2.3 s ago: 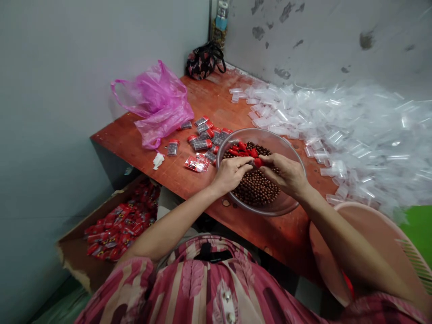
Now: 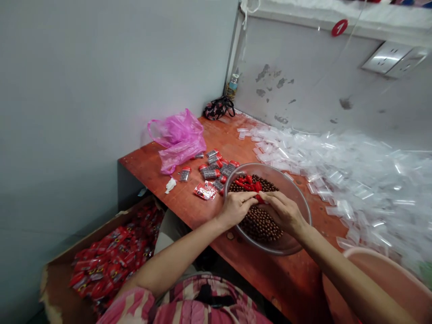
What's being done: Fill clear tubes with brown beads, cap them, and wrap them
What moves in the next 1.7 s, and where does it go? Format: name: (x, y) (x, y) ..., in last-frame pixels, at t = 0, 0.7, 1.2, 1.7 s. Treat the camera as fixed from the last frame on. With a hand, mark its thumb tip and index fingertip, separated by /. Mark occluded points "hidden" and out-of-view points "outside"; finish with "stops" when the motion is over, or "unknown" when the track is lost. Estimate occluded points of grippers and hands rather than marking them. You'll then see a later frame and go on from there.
clear tube of brown beads: (252, 200) (253, 198) (246, 186) (254, 194)
red plastic cap: (259, 198) (259, 196) (272, 185) (265, 194)
left hand: (257, 198)/(263, 194) (255, 198)/(262, 194) (254, 189)/(256, 180) (258, 198)/(264, 191)
right hand: (264, 203)/(257, 195) (264, 201)/(258, 194) (274, 189)/(273, 176) (270, 192)/(261, 189)

